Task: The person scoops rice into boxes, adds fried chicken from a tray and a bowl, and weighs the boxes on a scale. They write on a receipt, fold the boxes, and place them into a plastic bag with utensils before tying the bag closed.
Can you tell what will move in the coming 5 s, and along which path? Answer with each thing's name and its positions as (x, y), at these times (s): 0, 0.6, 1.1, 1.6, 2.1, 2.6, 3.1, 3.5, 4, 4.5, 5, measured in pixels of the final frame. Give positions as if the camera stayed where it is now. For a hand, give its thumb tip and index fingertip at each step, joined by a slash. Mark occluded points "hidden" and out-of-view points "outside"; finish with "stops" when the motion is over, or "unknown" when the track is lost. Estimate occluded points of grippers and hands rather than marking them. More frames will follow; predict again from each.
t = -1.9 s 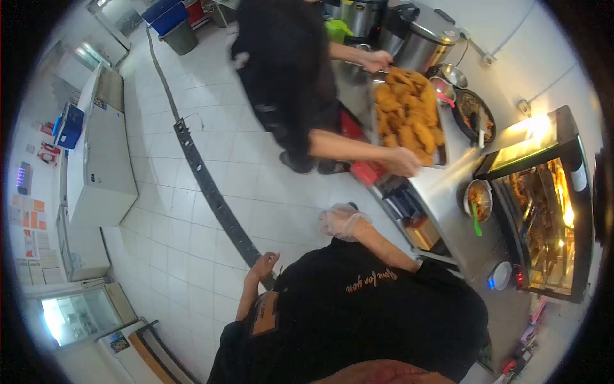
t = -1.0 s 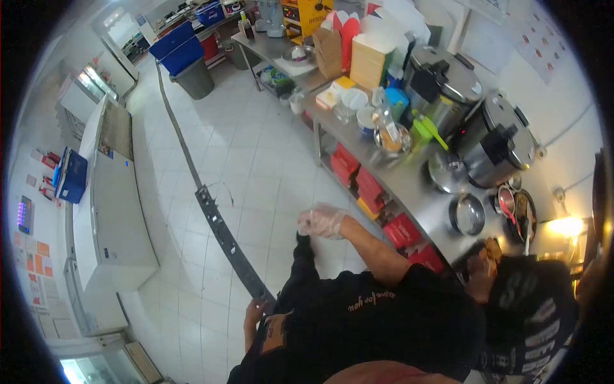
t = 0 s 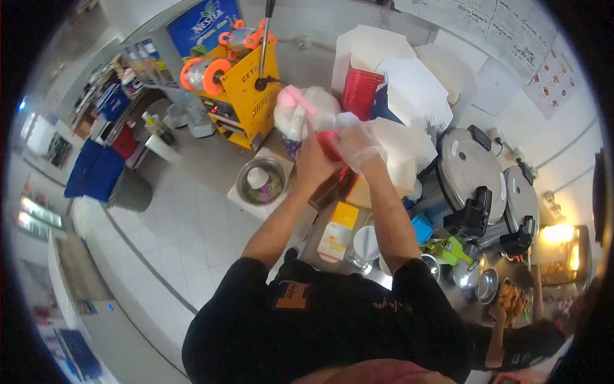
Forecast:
red and white paper takeout box: hidden hidden (335, 124) (266, 163) (196, 161) (197, 143) stops
red and white paper takeout box: (336, 134) (337, 135) (332, 118) (268, 154) (219, 153) stops
pink plastic rice scoop: (294, 98) (294, 98) (294, 98) (294, 98) (294, 98) (290, 97) (341, 86) (336, 124) (333, 104) (311, 127) (345, 114)
white rice cooker lid: (305, 111) (305, 111) (305, 111) (305, 111) (305, 111) (305, 111) (307, 112) (326, 70) (324, 63) stops
left hand: (349, 160)/(307, 118) (338, 159)/(310, 119) (331, 162)/(299, 121) (245, 190)/(224, 140) (200, 171)/(184, 164) (196, 168)/(180, 152) (300, 122)/(293, 95) (323, 38)/(313, 38) (273, 86)/(273, 86) (261, 106)/(280, 115) (265, 110)/(281, 117)
right hand: (331, 137)/(339, 133) (333, 137)/(348, 137) (326, 123)/(328, 113) (270, 129)/(271, 127) (210, 163)/(217, 163) (264, 88)/(273, 87) (312, 77)/(323, 66) (315, 112)/(319, 91) (309, 89)/(317, 88) (300, 113)/(312, 117) (321, 104)/(335, 106)

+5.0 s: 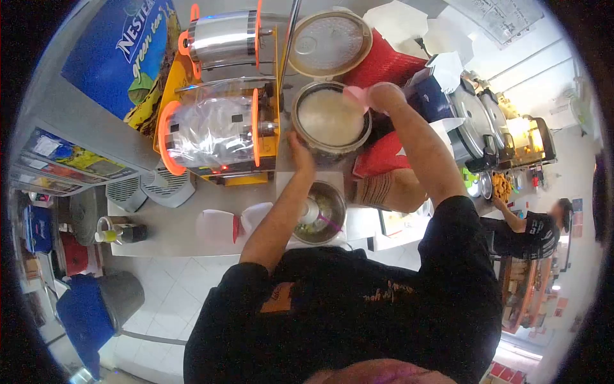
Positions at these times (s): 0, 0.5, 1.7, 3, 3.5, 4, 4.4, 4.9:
pink plastic rice scoop: (356, 97) (343, 109) (345, 98) (343, 136) (351, 111) (334, 94) (319, 121) (346, 103)
left hand: (286, 132)/(293, 128) (287, 125)/(301, 118) (303, 128)/(302, 123) (262, 255)/(253, 239) (297, 124)/(289, 120) (284, 130)/(295, 122) (285, 129)/(299, 120) (320, 191)/(322, 175)
right hand: (362, 105)/(369, 100) (353, 125)/(358, 124) (342, 113)/(343, 118) (346, 169)/(347, 152) (356, 133)/(358, 129) (339, 109)/(342, 108) (344, 139)/(340, 132) (348, 116)/(353, 127)

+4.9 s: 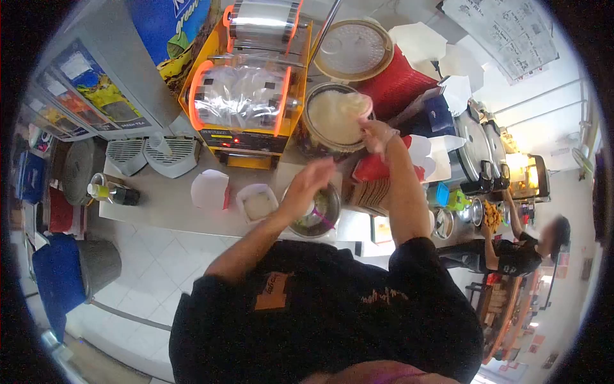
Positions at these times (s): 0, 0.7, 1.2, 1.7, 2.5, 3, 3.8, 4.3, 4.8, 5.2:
red and white paper takeout box: (211, 191) (214, 191) (215, 193) (216, 200) (205, 199) (203, 200) (223, 202) (234, 217) (214, 193) (204, 204)
pink plastic rice scoop: (358, 108) (246, 178) (225, 177) (367, 127) (343, 108) (319, 125) (332, 161) (247, 209) (244, 171) (366, 102)
left hand: (327, 174)/(330, 163) (230, 204)/(195, 199) (225, 206)/(201, 198) (220, 208)/(198, 196) (221, 201)/(205, 194) (221, 205)/(201, 196) (225, 221)/(197, 201) (241, 229)/(215, 200) (227, 215)/(198, 194) (222, 218)/(193, 213)
right hand: (359, 117)/(362, 128) (262, 205)/(259, 202) (241, 191)/(237, 176) (365, 161)/(366, 147) (358, 121)/(360, 117) (341, 135)/(330, 127) (327, 194)/(320, 194) (275, 215)/(274, 199) (282, 178)/(286, 169) (365, 126)/(365, 131)

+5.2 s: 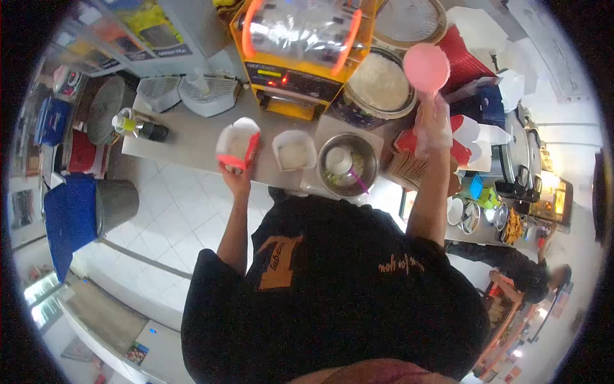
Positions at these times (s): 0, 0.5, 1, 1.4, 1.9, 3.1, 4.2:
pink plastic rice scoop: (427, 68) (401, 92) (367, 89) (389, 80) (317, 147) outside (394, 62)
white rice cooker lid: (408, 19) (408, 19) (408, 19) (408, 19) (408, 19) (409, 22) (400, 80)
left hand: (253, 162)/(223, 153) (284, 187)/(260, 171) (307, 168)/(288, 142) (303, 168)/(287, 141) (290, 178)/(273, 152) (355, 85)/(353, 80) (375, 156)/(375, 144)
right hand: (423, 91)/(421, 98) (410, 95)/(414, 93) (381, 93)/(389, 107) (396, 102)/(399, 106) (329, 157)/(335, 154) (449, 7)/(452, 9) (407, 73)/(410, 64)

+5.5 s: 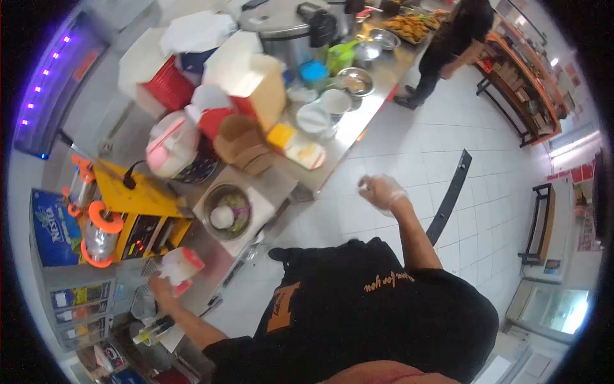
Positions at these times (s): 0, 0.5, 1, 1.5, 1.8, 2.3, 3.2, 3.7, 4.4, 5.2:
red and white paper takeout box: hidden hidden (417, 24) (424, 7) (426, 2) outside outside outside (418, 1) (421, 3)
red and white paper takeout box: (182, 267) (364, 172) (435, 48) (450, 12) outside outside outside stops
left hand: (167, 279)/(159, 273) (335, 157)/(330, 150) (432, 33)/(431, 31) (448, 1)/(446, 0) outside outside outside outside outside outside
right hand: (361, 192)/(364, 187) (436, 135)/(434, 132) (488, 148)/(490, 154) (481, 77)/(482, 82) (465, 38)/(467, 42) (454, 21)/(454, 24) (432, 13)/(433, 15) (433, 11)/(434, 12) (432, 11)/(433, 13) (435, 15)/(434, 14)

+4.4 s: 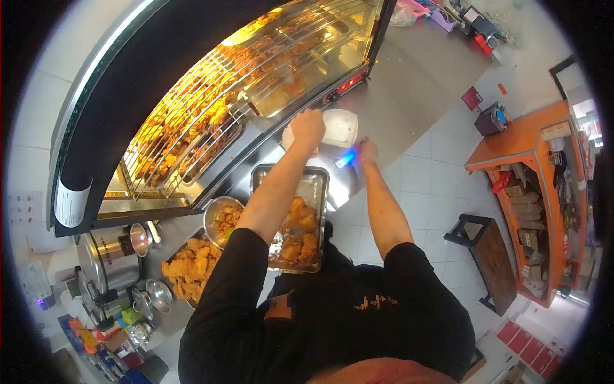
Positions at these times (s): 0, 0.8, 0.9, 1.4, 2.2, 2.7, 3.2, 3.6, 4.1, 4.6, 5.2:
red and white paper takeout box: (291, 139) (304, 139) stops
handful of fried chicken: (301, 213) (300, 212) (301, 209) (268, 229) (216, 227) (200, 239) hidden hidden hidden hidden hidden
handful of fried chicken: (299, 249) (299, 249) (299, 249) (299, 249) hidden hidden (280, 266) (282, 265) (174, 280) (156, 284) (156, 284)
left hand: (318, 121)/(315, 120) (233, 225)/(225, 231) (219, 247)/(213, 251) (231, 320)/(232, 320) (234, 317)/(235, 312) (250, 313)/(247, 307) (271, 302)/(263, 300) (285, 299)/(279, 295) (288, 308)/(283, 308) (273, 300)/(271, 300) (283, 292)/(282, 290)
right hand: (356, 143)/(361, 144) (305, 213)/(304, 205) (298, 211)/(296, 203) (265, 234)/(266, 225) (206, 229)/(208, 225) (196, 242)/(197, 239) (298, 262)/(290, 246) (292, 260)/(283, 251) (178, 265)/(180, 253) (181, 261)/(175, 251) (167, 256)/(168, 245)

